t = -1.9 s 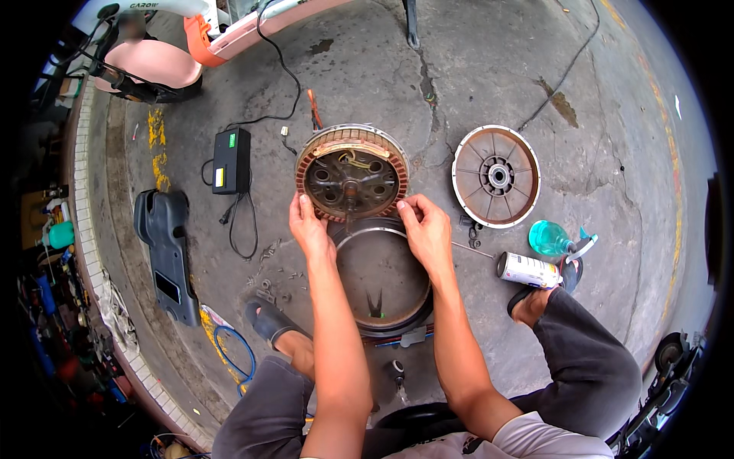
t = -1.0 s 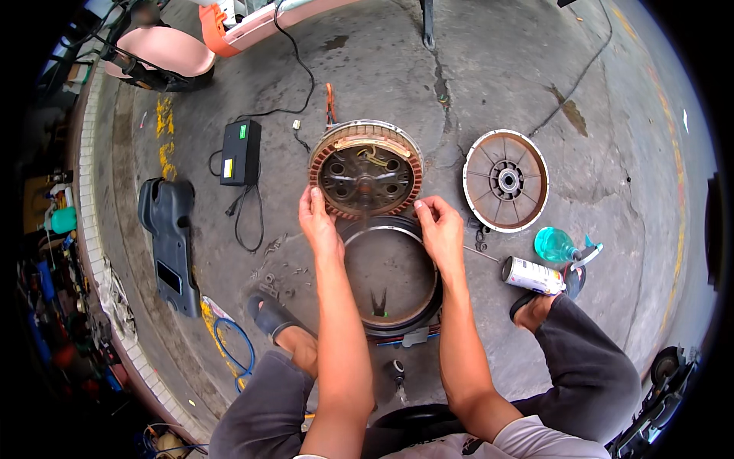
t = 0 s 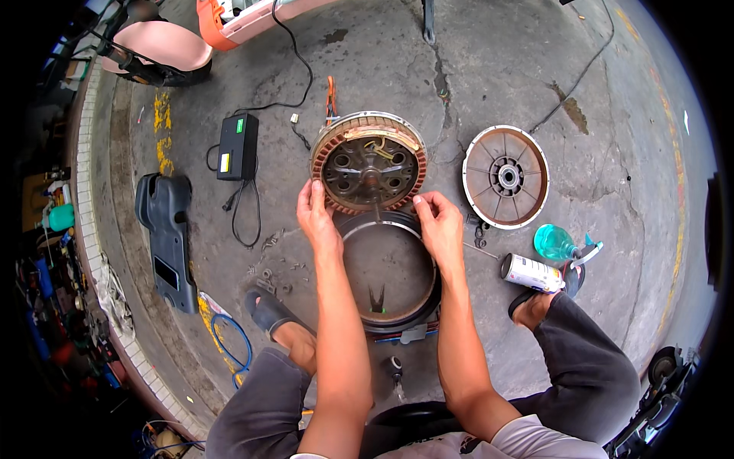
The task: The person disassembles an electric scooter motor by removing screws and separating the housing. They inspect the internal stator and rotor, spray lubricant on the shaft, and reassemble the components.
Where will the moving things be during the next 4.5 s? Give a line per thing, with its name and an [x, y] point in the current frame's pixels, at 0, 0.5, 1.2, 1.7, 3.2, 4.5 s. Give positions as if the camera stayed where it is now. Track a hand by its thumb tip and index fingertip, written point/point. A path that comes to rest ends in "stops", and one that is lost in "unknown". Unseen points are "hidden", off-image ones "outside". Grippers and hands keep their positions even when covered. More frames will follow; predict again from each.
left hand: [315, 183]/[315, 178] [329, 177]/[328, 175] [333, 183]/[332, 173] [330, 180]/[330, 172] [330, 182]/[320, 174] [331, 186]/[329, 172]
right hand: [419, 198]/[419, 202] [423, 196]/[421, 201] [409, 210]/[419, 204] [408, 204]/[420, 207] [402, 203]/[414, 201] [433, 192]/[435, 201]

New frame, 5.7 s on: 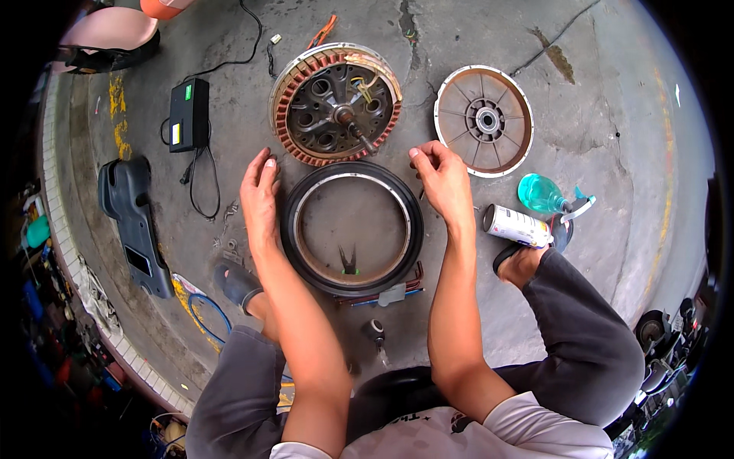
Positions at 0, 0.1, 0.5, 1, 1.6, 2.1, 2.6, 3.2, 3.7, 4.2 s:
black wheel rim (rotor ring): [352, 228] [352, 228] [352, 233] [350, 226] [328, 258] [226, 240] [239, 237] [234, 244] [228, 266] [228, 266]
left hand: [269, 160]/[266, 151] [257, 183]/[256, 178] [277, 256]/[274, 251] [339, 287]/[316, 278] [370, 279]/[323, 272] [198, 259]/[150, 242] [241, 249]/[168, 225] [235, 254]/[162, 241] [222, 422]/[195, 397] [321, 438]/[295, 420]
right hand: [414, 153]/[416, 156] [414, 160]/[417, 163] [403, 197]/[407, 198] [405, 200]/[403, 202] [357, 222]/[344, 235] [396, 202]/[384, 207] [402, 195]/[391, 202] [398, 182]/[386, 188] [336, 203]/[326, 201] [381, 348]/[377, 328]

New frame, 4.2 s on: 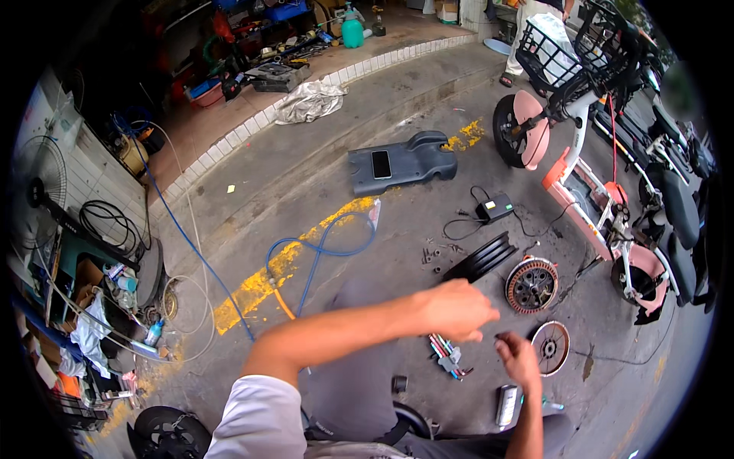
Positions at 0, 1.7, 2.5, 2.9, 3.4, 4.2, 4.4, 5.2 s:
wire brush with red handle: hidden hidden hidden hidden hidden [302, 40] [305, 44] [376, 109]
left hand: [468, 336]/[482, 314] [260, 106]/[260, 111] [287, 68]/[289, 68] [297, 73]/[302, 67] [289, 79]/[297, 70] [298, 82]/[306, 70] [294, 87]/[303, 75] [275, 59]/[275, 64]
right hand: [497, 346]/[500, 340] [383, 93]/[387, 99] [313, 62]/[316, 63] [306, 60]/[308, 62] [289, 43]/[290, 42] [306, 38]/[304, 45] [301, 44]/[303, 49] [360, 108]/[364, 123]

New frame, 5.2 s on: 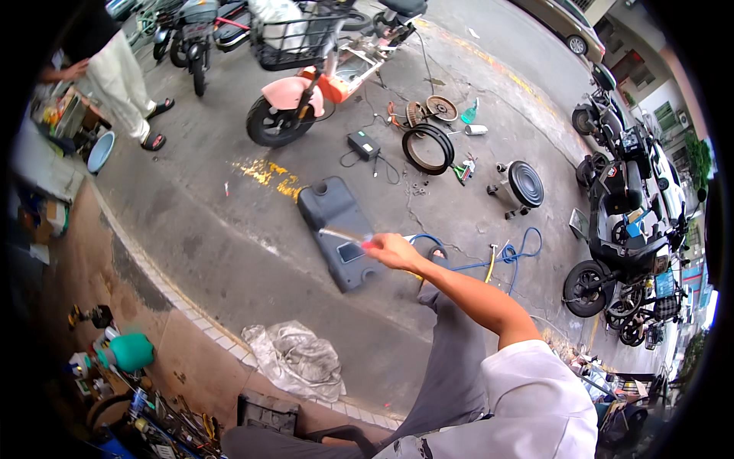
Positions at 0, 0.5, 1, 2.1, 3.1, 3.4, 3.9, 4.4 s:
wire brush with red handle: [353, 240] [537, 204] [504, 129] [448, 106] [455, 95] [450, 123] [441, 152] [426, 157]
round black rolling stool: [524, 185] [524, 185] [524, 185] [514, 174] [503, 177] stops
left hand: outside [312, 338]/[301, 331] [427, 179]/[418, 174] [518, 180]/[501, 174] [436, 148]/[424, 146] [432, 160]/[418, 152] [430, 145]/[414, 145] [426, 136]/[414, 134]
right hand: [368, 252]/[374, 248] [538, 210]/[535, 221] [512, 130]/[511, 143] [462, 107]/[465, 113] [464, 101]/[460, 108] [459, 127]/[458, 133] [452, 155]/[451, 157] [442, 158]/[429, 155]

